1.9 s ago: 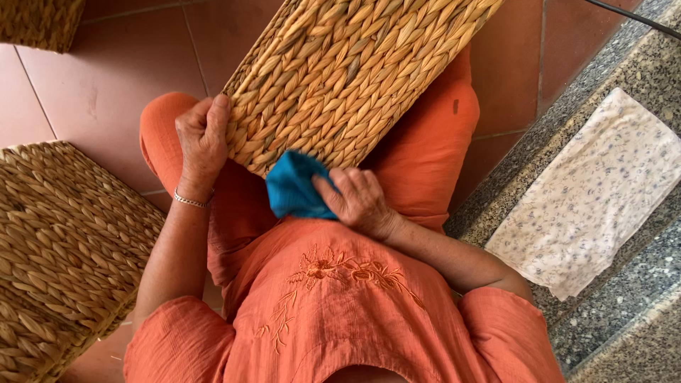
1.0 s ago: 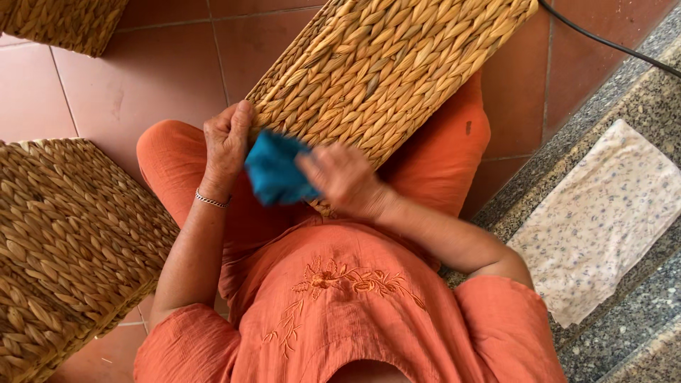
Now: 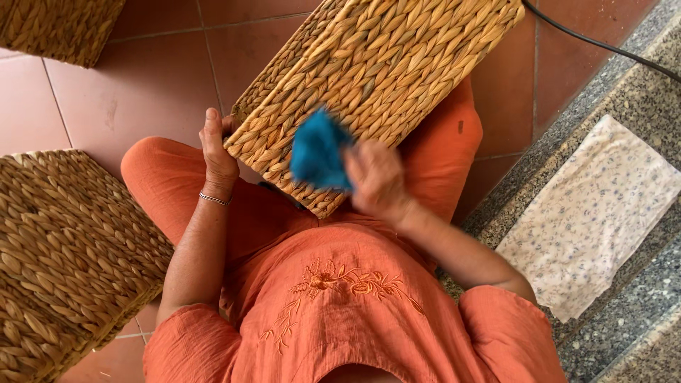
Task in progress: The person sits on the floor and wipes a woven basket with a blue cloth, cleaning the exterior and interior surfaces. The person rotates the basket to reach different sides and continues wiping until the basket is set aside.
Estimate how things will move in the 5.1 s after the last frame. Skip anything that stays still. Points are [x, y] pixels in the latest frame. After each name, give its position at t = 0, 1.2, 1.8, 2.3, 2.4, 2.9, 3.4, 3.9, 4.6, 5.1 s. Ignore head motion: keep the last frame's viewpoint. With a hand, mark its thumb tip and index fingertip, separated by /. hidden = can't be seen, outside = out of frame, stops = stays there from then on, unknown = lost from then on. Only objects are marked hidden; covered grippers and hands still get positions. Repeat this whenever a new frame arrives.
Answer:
rectangular woven basket: [367, 85] [385, 81] [402, 53] outside outside outside [415, 2] outside outside outside
blue cloth: [321, 152] [575, 77] [593, 67] [384, 105] [384, 105] outside outside [395, 121] [372, 115] outside
left hand: [206, 112]/[239, 142] outside [323, 97]/[305, 94] [372, 4]/[351, 32] [372, 4]/[354, 29] [363, 6]/[345, 30] [361, 13]/[347, 42] [357, 21]/[338, 54] [342, 2]/[335, 43] [370, 29]/[353, 56]
right hand: [346, 163]/[352, 154] [550, 107]/[576, 82] [546, 86]/[594, 75] [380, 143]/[416, 105] [392, 139]/[413, 108] [488, 39]/[523, 19] outside [396, 151]/[421, 124] [382, 142]/[400, 115] outside

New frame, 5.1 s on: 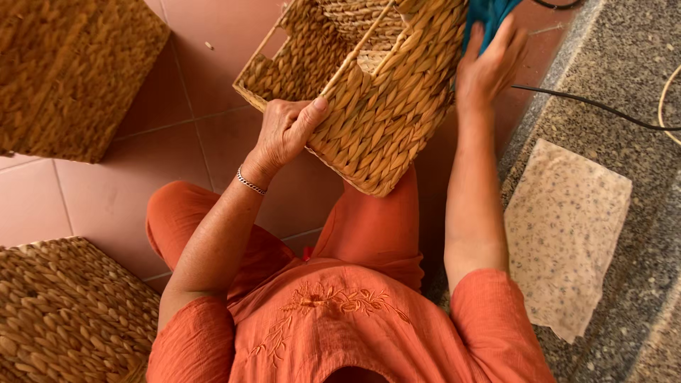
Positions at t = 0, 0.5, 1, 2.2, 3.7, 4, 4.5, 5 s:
blue cloth: [490, 19] [399, 115] [411, 118] [365, 111] [359, 181] [388, 49] [434, 121] [478, 34]
left hand: [321, 100]/[315, 122] [323, 109]/[309, 130] [325, 104]/[310, 127] [325, 104]/[323, 123] [318, 107]/[309, 132] [318, 107]/[309, 131] [326, 111]/[315, 131] [326, 114]/[317, 127]
right hand: [478, 22]/[509, 6] [400, 144]/[421, 134] [401, 145]/[425, 135] [370, 141]/[392, 113] [360, 201]/[378, 178] [391, 85]/[420, 59] [414, 148]/[442, 130] [470, 31]/[505, 13]

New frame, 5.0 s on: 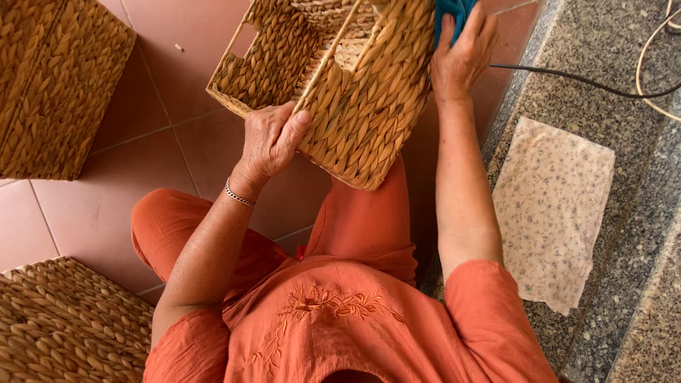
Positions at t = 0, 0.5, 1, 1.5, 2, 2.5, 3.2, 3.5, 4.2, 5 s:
rectangular woven basket: [332, 72] [344, 70] [332, 79] [341, 78] [342, 80] [342, 78] [324, 85] [322, 121] [300, 131] [301, 131]
blue cloth: [453, 15] [324, 161] [449, 25] [363, 121] [413, 95] [433, 115] [491, 27] [487, 46] [374, 71] [382, 27]
left hand: [307, 109]/[299, 124] [288, 105]/[291, 127] [299, 108]/[291, 131] [295, 109]/[287, 134] [316, 107]/[311, 122] [260, 116]/[258, 99] [273, 83]/[258, 112] [272, 78]/[273, 100] [282, 76]/[281, 92] [244, 178]/[249, 191]
right hand: [446, 12]/outside [333, 188]/[347, 160] [454, 7]/outside [369, 151]/[388, 127] [400, 125]/[421, 113] [424, 133]/[443, 110] [492, 54]/[502, 34] [486, 63]/[500, 49] [369, 97]/[390, 73] [373, 31]/[394, 1]

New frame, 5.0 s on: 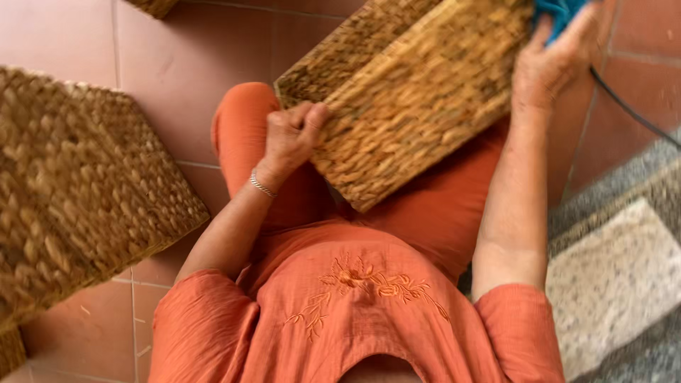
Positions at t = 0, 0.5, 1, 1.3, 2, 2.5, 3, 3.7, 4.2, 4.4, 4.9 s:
rectangular woven basket: [404, 90] [447, 55] [442, 46] [463, 49] [434, 70] [419, 73] [423, 53] [411, 78] [421, 59] [408, 74] [388, 87]
blue cloth: [559, 15] [363, 119] outside [345, 123] [476, 26] [487, 48] [337, 128] outside [420, 77] [553, 10] [332, 168]
left hand: [323, 109]/[320, 124] [349, 80]/[364, 54] [358, 53]/[366, 72] [329, 43]/[358, 65] [340, 79]/[343, 86] [331, 79]/[333, 83] [315, 66]/[323, 75] [332, 80]/[332, 81] [305, 82]/[307, 88] [297, 92]/[298, 97] [274, 87]/[268, 109]
right hand: [545, 15]/outside [377, 135]/[382, 108] outside [352, 148]/[359, 114] [458, 61]/[478, 56] [478, 72]/[502, 54] [343, 159]/[365, 113] [530, 1]/[556, 3] [435, 105]/[465, 70] [523, 28]/[573, 7] [357, 168]/[353, 154]

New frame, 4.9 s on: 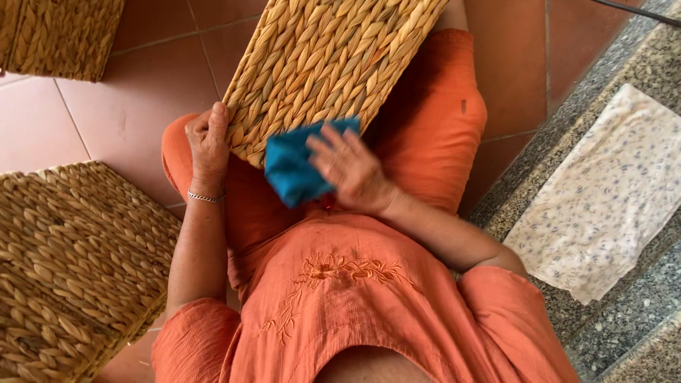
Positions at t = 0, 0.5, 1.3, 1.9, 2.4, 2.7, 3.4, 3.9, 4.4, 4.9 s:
rectangular woven basket: [332, 64] [341, 53] [344, 50] [346, 51] [341, 42] [337, 55] [355, 9] [345, 48] [355, 23] [356, 41]
blue cloth: [303, 163] outside [384, 9] [383, 41] [312, 130] [365, 12] [277, 143] outside [344, 150] [471, 2]
left hand: [221, 105]/[226, 129] [217, 94]/[239, 123] [242, 102]/[254, 123] [236, 104]/[245, 126] [227, 103]/[239, 125] [232, 102]/[243, 122] [236, 92]/[265, 101] [277, 117]/[275, 106] [283, 136]/[278, 114] [292, 142]/[274, 118]
right hand: [328, 154]/[319, 142] outside unknown

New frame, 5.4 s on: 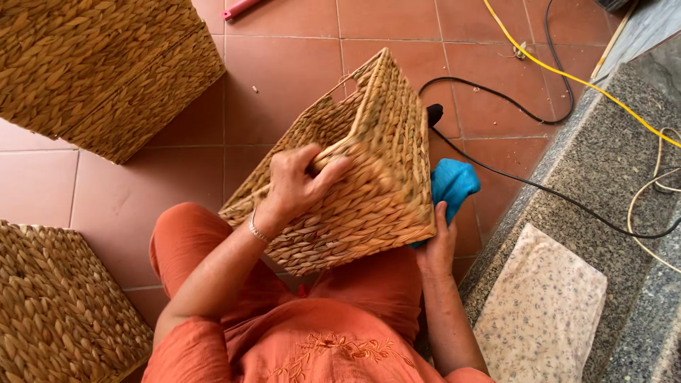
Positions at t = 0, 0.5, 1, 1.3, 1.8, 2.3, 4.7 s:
rectangular woven basket: [340, 176] [340, 177] [385, 148] [385, 144] [397, 134] [377, 144] hidden
blue cloth: [451, 189] [436, 165] [404, 172] [376, 159] [337, 190] [467, 84] hidden
left hand: [344, 164]/[318, 170] [401, 115]/[384, 99] [343, 146]/[335, 140] [338, 137]/[334, 141] [323, 125]/[319, 133] [326, 128]/[322, 135] unknown
right hand: [443, 206]/[437, 193] [429, 197]/[464, 174] [384, 206]/[423, 176] [382, 186]/[407, 159] [351, 210]/[372, 182] [447, 105]/[470, 100] unknown

